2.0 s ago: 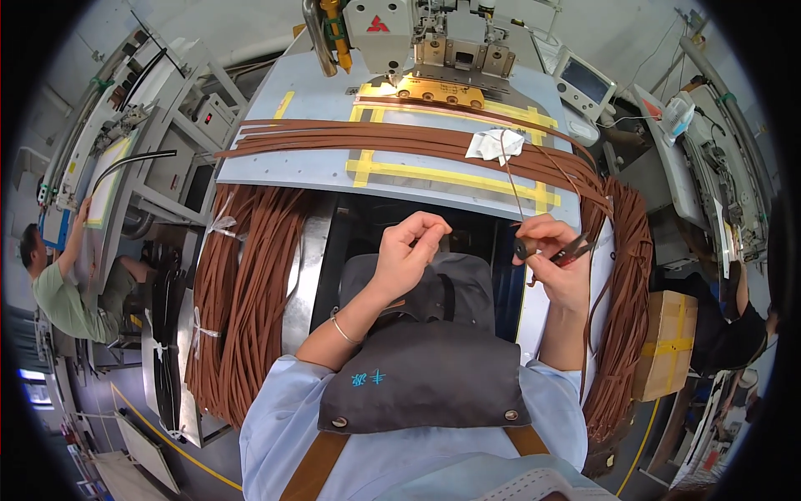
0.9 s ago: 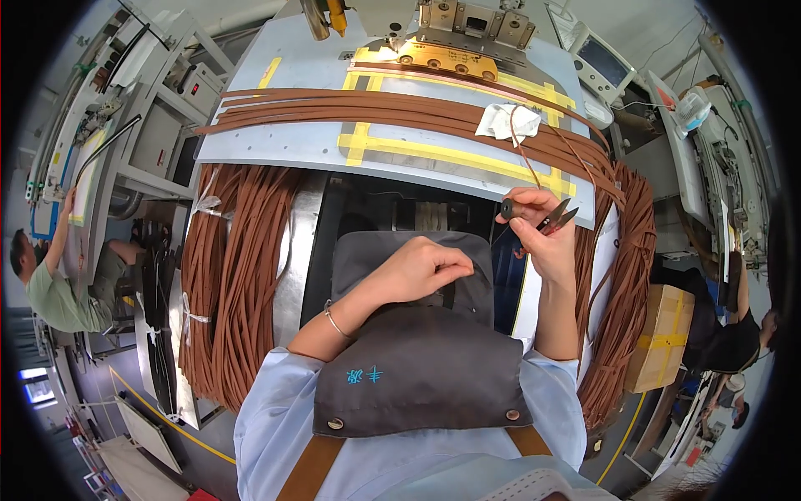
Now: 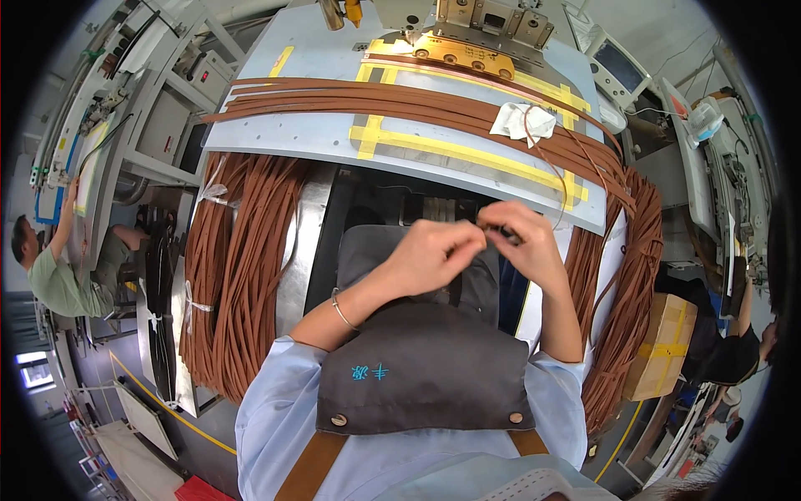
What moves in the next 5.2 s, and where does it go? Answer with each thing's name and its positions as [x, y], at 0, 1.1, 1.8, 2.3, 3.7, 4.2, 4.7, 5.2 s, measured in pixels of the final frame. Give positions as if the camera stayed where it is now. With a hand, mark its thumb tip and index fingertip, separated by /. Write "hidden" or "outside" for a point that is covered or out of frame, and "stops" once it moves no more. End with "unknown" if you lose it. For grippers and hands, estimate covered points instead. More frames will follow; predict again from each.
small metal bobbin with brown thread: [483, 224] [474, 220] [477, 212] [483, 218] hidden [454, 234] [443, 224] [438, 217]
dark thread snips on a cord: [509, 234] [524, 225] [521, 215] [515, 211] [482, 249] [478, 245] [500, 236] [511, 229]
left hand: [476, 244]/[478, 242] [458, 224]/[456, 221] [467, 232]/[462, 224] [459, 228]/[457, 231] [445, 231]/[462, 198] [456, 239]/[468, 223] [438, 216]/[450, 211] [434, 212]/[447, 203]
right hand: [495, 229]/[494, 212] [485, 233]/[485, 212] [479, 225]/[487, 201] [485, 218]/[478, 205] [453, 248]/[449, 227] [458, 250]/[452, 220] [468, 233]/[468, 224] [473, 229]/[478, 225]

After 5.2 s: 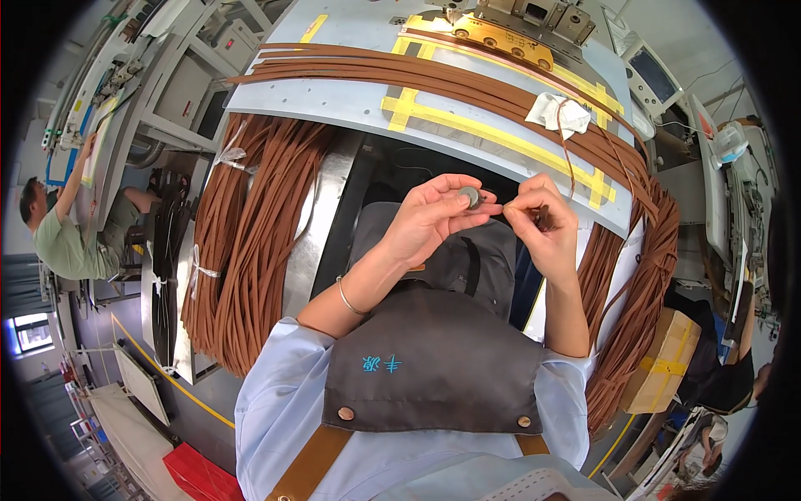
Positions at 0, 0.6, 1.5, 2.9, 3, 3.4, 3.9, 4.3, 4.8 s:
small metal bobbin with brown thread: [469, 197] [479, 215] [480, 227] [472, 225] [471, 226] hidden hidden hidden hidden
dark thread snips on a cord: [542, 218] [540, 199] [537, 206] [577, 194] [571, 193] [558, 189] [485, 203] [484, 198] [510, 184]
left hand: [465, 191]/[479, 184] [473, 207]/[484, 201] [473, 212]/[474, 208] [475, 217]/[473, 209] [475, 214]/[475, 212] [455, 199]/[462, 215] [451, 191]/[457, 204] [462, 223]/[466, 233] [462, 215]/[467, 225]
right hand: [504, 214]/[509, 210] [512, 192]/[516, 202] [502, 210]/[511, 215] [546, 182]/[548, 189] [541, 182]/[541, 189] [528, 181]/[528, 183] [477, 210]/[478, 196] [469, 203]/[484, 190] [496, 187]/[510, 179]

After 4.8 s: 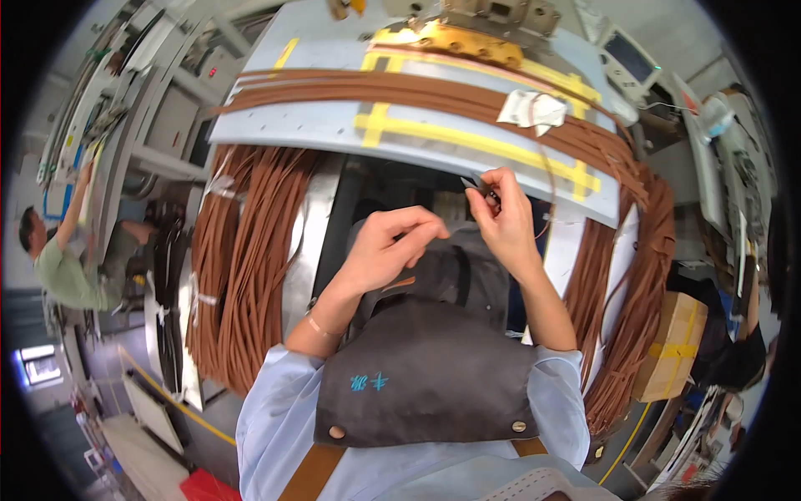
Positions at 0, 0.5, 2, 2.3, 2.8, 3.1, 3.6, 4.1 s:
small metal bobbin with brown thread: hidden hidden [438, 232] [429, 224] [467, 174] [490, 142] [525, 92] [565, 58]
dark thread snips on a cord: [482, 189] [491, 217] [505, 203] [504, 201] [499, 227] [532, 188] [574, 132] [638, 73]
left hand: [434, 226]/[441, 236] [444, 229]/[448, 233] [439, 236]/[444, 219] [434, 228]/[437, 213] [487, 241]/[489, 222] [499, 219]/[505, 200] [528, 98]/[533, 87] [568, 65]/[564, 43]
right hand: [468, 194]/[481, 185] [458, 215]/[455, 218] [477, 196]/[476, 202] [480, 191]/[478, 198] [510, 193]/[491, 188] [537, 172]/[521, 164] [556, 119]/[551, 126] [611, 44]/[592, 48]

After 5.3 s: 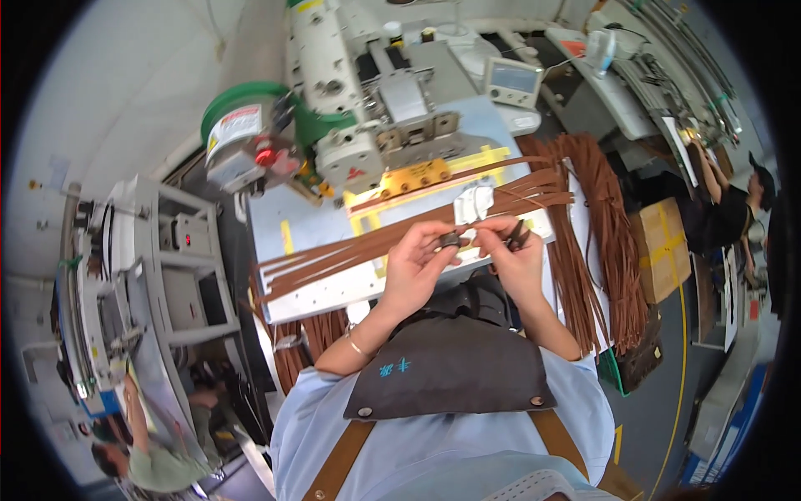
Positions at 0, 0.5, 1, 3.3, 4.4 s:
small metal bobbin with brown thread: [449, 239] [433, 249] [419, 255] [415, 250] [416, 260]
dark thread snips on a cord: [516, 237] [502, 245] [502, 233] [460, 243] [460, 245]
left hand: [453, 250]/[451, 228] [435, 258]/[430, 237] [422, 265]/[417, 247] [417, 261]/[404, 234] [416, 271]/[401, 237]
right hand: [481, 233]/[477, 228] [465, 243]/[473, 225] [464, 234]/[464, 229] [430, 252]/[438, 251] [428, 255]/[429, 248]

